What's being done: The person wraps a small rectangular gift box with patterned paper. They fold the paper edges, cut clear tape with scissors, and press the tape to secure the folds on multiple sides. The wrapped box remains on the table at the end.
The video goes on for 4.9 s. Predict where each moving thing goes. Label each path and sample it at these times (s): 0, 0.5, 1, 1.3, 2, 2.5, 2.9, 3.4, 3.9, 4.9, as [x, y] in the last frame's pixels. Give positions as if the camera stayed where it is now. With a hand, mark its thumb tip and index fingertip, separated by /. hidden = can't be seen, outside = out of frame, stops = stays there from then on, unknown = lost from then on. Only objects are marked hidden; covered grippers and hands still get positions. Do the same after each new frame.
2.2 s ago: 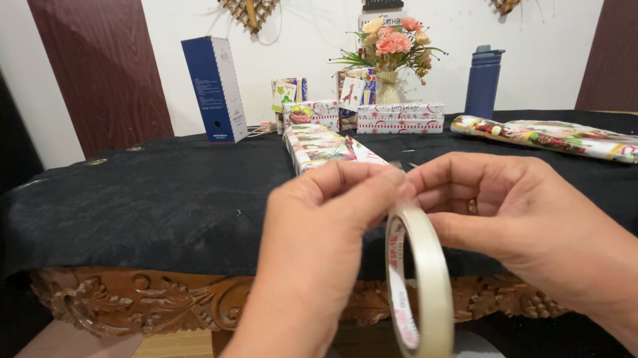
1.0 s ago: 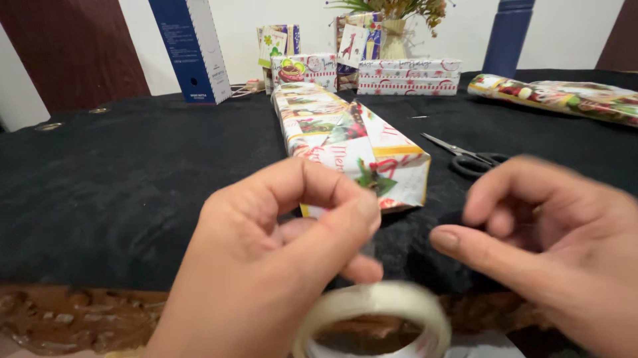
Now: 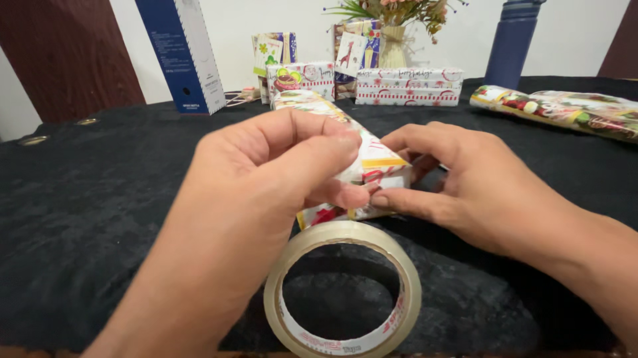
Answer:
roll of clear tape: [343, 291] [352, 282] [342, 282] [344, 300] [353, 342] outside outside outside [316, 347] [293, 323]
black-handled scissors: [493, 201] [478, 191] [486, 198] [595, 162] [520, 235] [514, 209] hidden hidden hidden hidden
long gift box in patterned Christmas paper: [341, 151] [345, 170] [345, 170] [345, 170] [345, 170] [345, 170] [345, 170] [336, 163] stops
piece of clear tape: hidden hidden hidden hidden hidden [334, 156] [383, 171] [392, 191] [391, 162] [361, 189]
left hand: [340, 145]/[357, 150] [349, 182]/[355, 134] [352, 195]/[348, 130] [343, 201]/[331, 144] [367, 251]/[352, 178] [314, 164]/[328, 169] [277, 140]/[357, 165] [383, 216]/[364, 195] [349, 226]/[347, 218] [352, 200]/[306, 164]
right hand: [383, 203]/[381, 157] [503, 198]/[518, 193] [518, 222]/[525, 208] [564, 205]/[545, 236] [621, 283]/outside [517, 226]/[580, 236] [425, 164]/[417, 181] [407, 196]/[405, 205] [419, 166]/[408, 168] [369, 187]/[392, 134]

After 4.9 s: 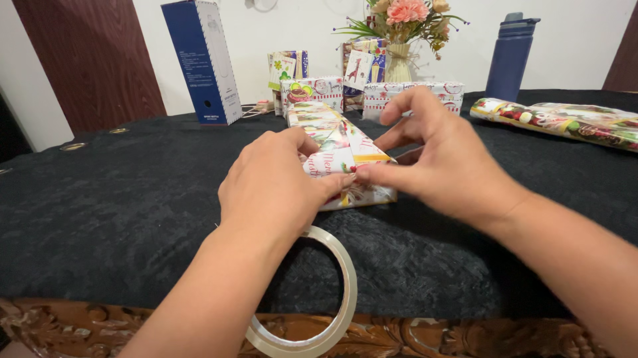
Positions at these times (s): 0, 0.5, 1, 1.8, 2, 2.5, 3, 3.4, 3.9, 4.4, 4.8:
left hand: [351, 183]/[309, 153] [349, 179]/[314, 147] [339, 178]/[318, 145] [345, 177]/[324, 146] [344, 177]/[322, 147] [344, 179]/[323, 149] [343, 178]/[323, 148] [342, 177]/[321, 150] [341, 178]/[320, 150] [353, 175]/[320, 157] [330, 153]/[313, 157]
right hand: [366, 171]/[386, 124] [381, 175]/[387, 179] [370, 178]/[381, 179] [368, 176]/[384, 176] [367, 177]/[379, 171] [368, 177]/[380, 172] [370, 173]/[380, 170] [367, 170]/[388, 163] [370, 166]/[410, 144] [383, 173]/[403, 142] [396, 160]/[404, 133]

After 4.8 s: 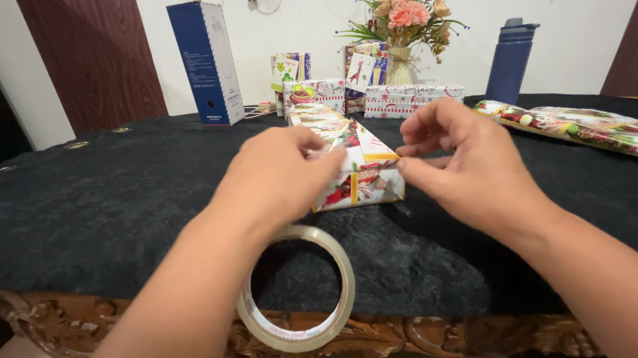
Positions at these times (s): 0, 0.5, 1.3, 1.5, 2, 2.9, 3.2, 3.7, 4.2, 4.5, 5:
roll of clear tape: [296, 288] [363, 247] [384, 291] [349, 277] [364, 291] [357, 300] [358, 293] [398, 294] [402, 302] [341, 283] [320, 263]
black-handled scissors: [516, 207] [516, 207] [516, 207] [516, 207] [501, 187] [505, 232] [513, 176] [502, 211] stops
piece of clear tape: hidden hidden hidden hidden hidden [363, 181] [358, 163] [383, 159] [405, 175] [420, 185] [395, 186]
left hand: [334, 154]/[317, 157] [317, 97]/[324, 103] [347, 174]/[332, 33] [358, 198]/[345, 46] [360, 215]/[354, 94] [364, 236]/[365, 108] [362, 214]/[344, 98] [385, 202]/[344, 107] [390, 222]/[372, 104] [362, 188]/[340, 116] [379, 200]/[338, 118]
right hand: [400, 161]/[407, 135] [366, 223]/[343, 184] [390, 265]/[388, 259] [430, 220]/[435, 205] [527, 209]/[549, 198] [524, 259]/[569, 275] [516, 191]/[569, 212] [459, 151]/[445, 150] [427, 173]/[421, 181] [440, 183]/[440, 194] [411, 182]/[406, 190]

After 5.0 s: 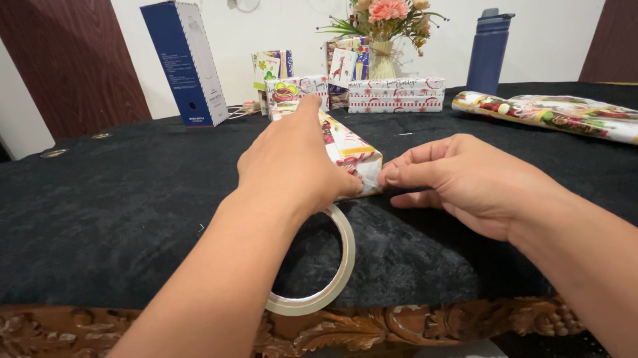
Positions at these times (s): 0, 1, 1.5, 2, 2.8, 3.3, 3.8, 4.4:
roll of clear tape: [301, 259] [303, 251] [304, 249] [302, 247] [299, 231] [314, 232] [360, 208] [421, 222]
long gift box in patterned Christmas paper: [334, 147] [336, 147] [335, 145] [332, 145] [321, 145] [311, 153] stops
left hand: [357, 193]/[314, 113] [358, 177]/[312, 120] [363, 173]/[313, 116] [359, 177]/[313, 120] [364, 128]/[308, 104] [284, 23]/[290, 60] outside [352, 3]/outside
right hand: [389, 173]/[384, 182] [381, 176]/[382, 184] [372, 178]/[391, 187] [373, 185]/[393, 173] [390, 172]/[383, 159] [353, 161]/[338, 156] [367, 133]/[352, 137] [396, 120]/[371, 112]

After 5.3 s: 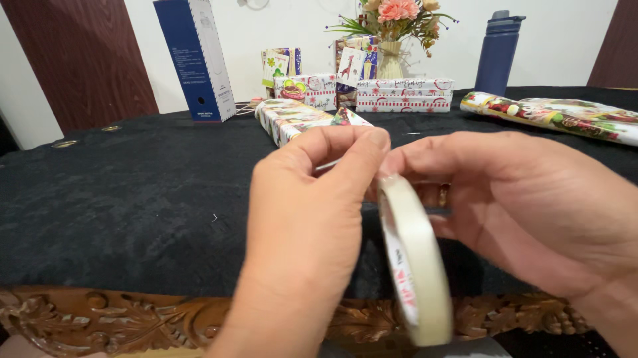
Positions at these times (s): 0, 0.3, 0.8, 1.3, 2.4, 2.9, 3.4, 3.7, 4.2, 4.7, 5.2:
roll of clear tape: [415, 261] [448, 205] [385, 258] [382, 298] [338, 302] [334, 301] [357, 305] [387, 312] [378, 308] [295, 283] [271, 269]
black-handled scissors: [531, 196] [531, 196] [531, 196] [477, 186] [479, 226] [486, 167] [480, 185] stops
piece of clear tape: hidden hidden hidden hidden [347, 182] [317, 143] [313, 130] [342, 123] [343, 154] [349, 148] [331, 172]
left hand: [381, 131]/[384, 139] [370, 138]/[369, 150] [316, 88]/[326, 100] [371, 186]/[370, 169] [356, 230]/[359, 179] [346, 225]/[323, 140] [371, 228]/[309, 124] [394, 238]/[336, 118] [393, 237]/[353, 169] [303, 168]/[301, 175] [334, 202]/[293, 141]
right hand: [418, 148]/[391, 170] [382, 210]/[376, 173] [377, 238]/[375, 187] [484, 203]/[530, 208] [530, 268]/[522, 255] [493, 188]/[525, 192] [422, 119]/[428, 133] [355, 123]/[353, 140] [360, 146]/[359, 155] [366, 143]/[367, 136] [342, 175]/[350, 163]

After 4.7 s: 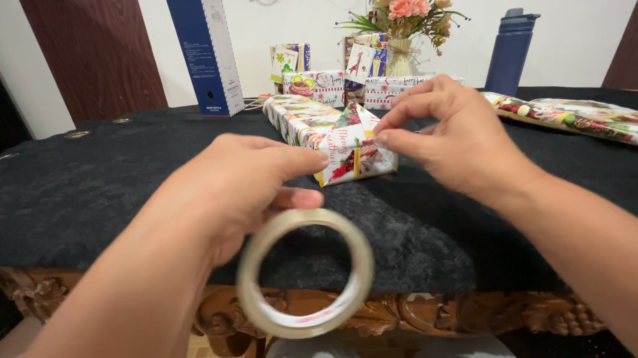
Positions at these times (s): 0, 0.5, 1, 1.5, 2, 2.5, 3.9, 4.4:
roll of clear tape: [306, 274] [283, 261] [288, 261] [288, 259] [290, 256] [290, 251] [280, 242] [280, 241]
piece of clear tape: [363, 143] [345, 167] [346, 168] hidden hidden hidden hidden hidden
left hand: [318, 161]/[315, 169] [347, 196]/[307, 135] [349, 186]/[313, 136] [345, 188]/[312, 142] [350, 175]/[311, 134] [347, 173]/[311, 136] [335, 168]/[310, 137] [337, 173]/[308, 136]
right hand: [380, 138]/[381, 131] [355, 171]/[363, 159] [355, 170]/[362, 159] [360, 173]/[364, 145] [361, 173]/[365, 145] [360, 172]/[364, 147] [351, 174]/[359, 167] [351, 166]/[373, 137]

